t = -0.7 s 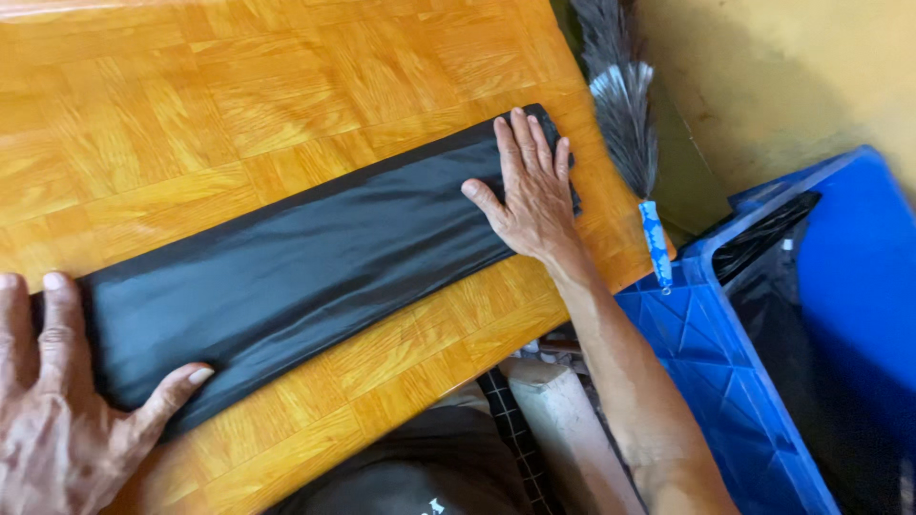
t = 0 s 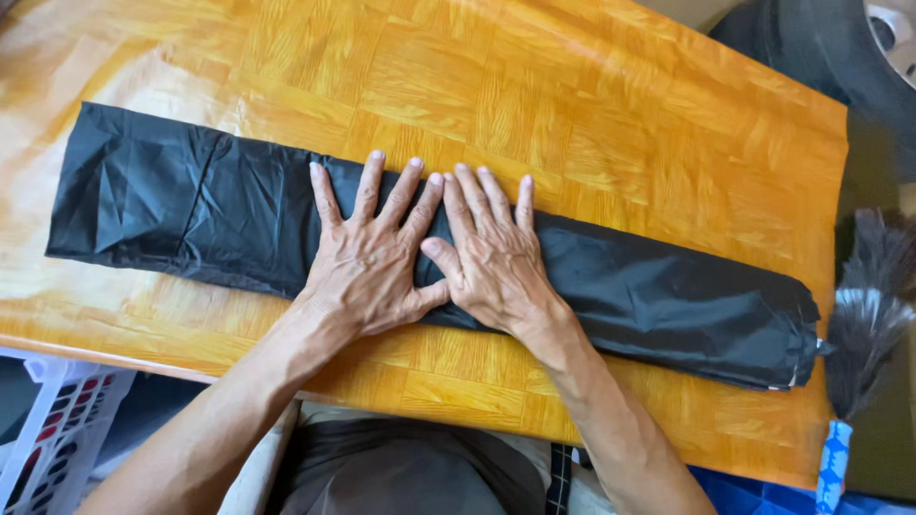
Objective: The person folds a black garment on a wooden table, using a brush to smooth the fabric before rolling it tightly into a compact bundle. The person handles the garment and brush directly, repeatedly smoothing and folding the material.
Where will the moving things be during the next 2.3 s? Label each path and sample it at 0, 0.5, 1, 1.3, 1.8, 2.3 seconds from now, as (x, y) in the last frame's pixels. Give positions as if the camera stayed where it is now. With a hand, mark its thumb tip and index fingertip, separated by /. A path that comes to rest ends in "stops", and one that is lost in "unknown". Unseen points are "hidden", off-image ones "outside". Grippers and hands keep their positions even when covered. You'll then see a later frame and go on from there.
left hand: (469, 295)/(443, 186) (467, 320)/(438, 181) (424, 316)/(399, 244) (476, 319)/(448, 182) (449, 260)/(447, 189) (376, 239)/(337, 161)
right hand: (433, 254)/(453, 187) (565, 296)/(609, 230) (689, 309)/(744, 269) (687, 310)/(749, 272) (444, 273)/(465, 202) (413, 255)/(415, 190)

